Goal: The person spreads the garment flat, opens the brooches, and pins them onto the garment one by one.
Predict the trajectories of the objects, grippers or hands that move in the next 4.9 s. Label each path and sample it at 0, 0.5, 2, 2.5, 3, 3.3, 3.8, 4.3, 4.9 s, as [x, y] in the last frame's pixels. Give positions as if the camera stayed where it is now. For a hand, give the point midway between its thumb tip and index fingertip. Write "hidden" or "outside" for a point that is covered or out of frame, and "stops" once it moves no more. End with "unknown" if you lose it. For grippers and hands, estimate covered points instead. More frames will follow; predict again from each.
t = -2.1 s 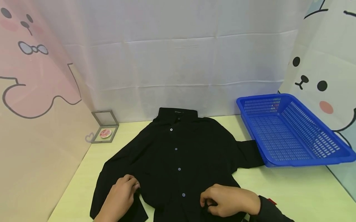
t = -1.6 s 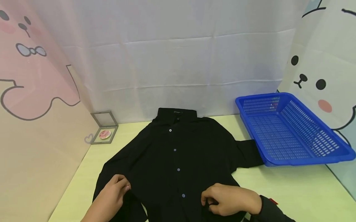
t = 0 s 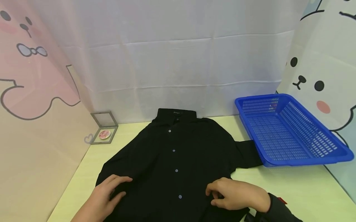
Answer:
left hand: [129, 189] [126, 206] [167, 192] [165, 192] [166, 202] [165, 186] [158, 146] [155, 129] [144, 133]
right hand: [208, 202] [209, 196] [204, 201] [202, 213] unknown

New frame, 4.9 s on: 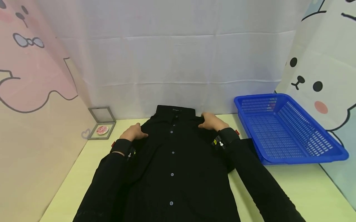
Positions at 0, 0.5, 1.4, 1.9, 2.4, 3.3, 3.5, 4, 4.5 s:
black button-up shirt: [172, 173] [173, 173] [170, 161] [170, 162] [169, 162] [169, 163] [169, 162] [169, 163] [169, 166]
left hand: [143, 130] [143, 132] [135, 114] [140, 140] [141, 131] [145, 130] [144, 126] [142, 129] [145, 156]
right hand: [199, 121] [201, 131] [205, 110] [204, 131] [201, 123] [194, 126] [194, 126] [195, 125] [198, 144]

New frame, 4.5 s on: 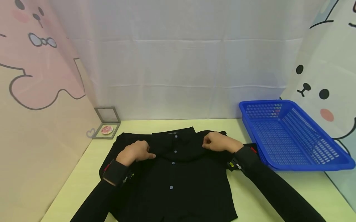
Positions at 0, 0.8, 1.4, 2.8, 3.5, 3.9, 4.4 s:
black button-up shirt: [173, 168] [173, 167] [172, 167] [173, 163] [173, 164] [173, 163] [175, 160]
left hand: [149, 157] [156, 141] [162, 132] [157, 109] [163, 121] [163, 113] [161, 110]
right hand: [203, 147] [196, 135] [194, 136] [196, 111] [197, 121] [198, 108] [200, 109]

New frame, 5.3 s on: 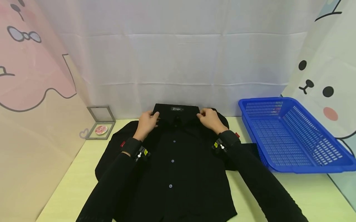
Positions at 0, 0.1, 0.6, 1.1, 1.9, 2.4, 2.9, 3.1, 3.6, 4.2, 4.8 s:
black button-up shirt: [172, 163] [173, 163] [173, 163] [172, 169] [173, 179] [173, 178] stops
left hand: [158, 116] [158, 116] [164, 132] [172, 174] [160, 146] [158, 133] [165, 128] [164, 124] [161, 112] [163, 119] [175, 143]
right hand: [199, 117] [199, 118] [195, 125] [192, 180] [193, 144] [192, 131] [193, 112] [193, 111] [194, 114] [198, 120] [213, 114]

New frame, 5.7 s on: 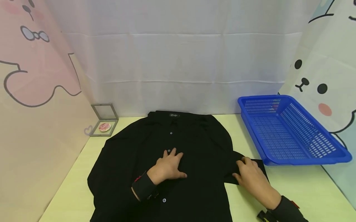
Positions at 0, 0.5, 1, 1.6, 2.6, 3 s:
left hand: [184, 164] [196, 180] unknown
right hand: [233, 167] [222, 161] [227, 164] [239, 171] [268, 187] unknown

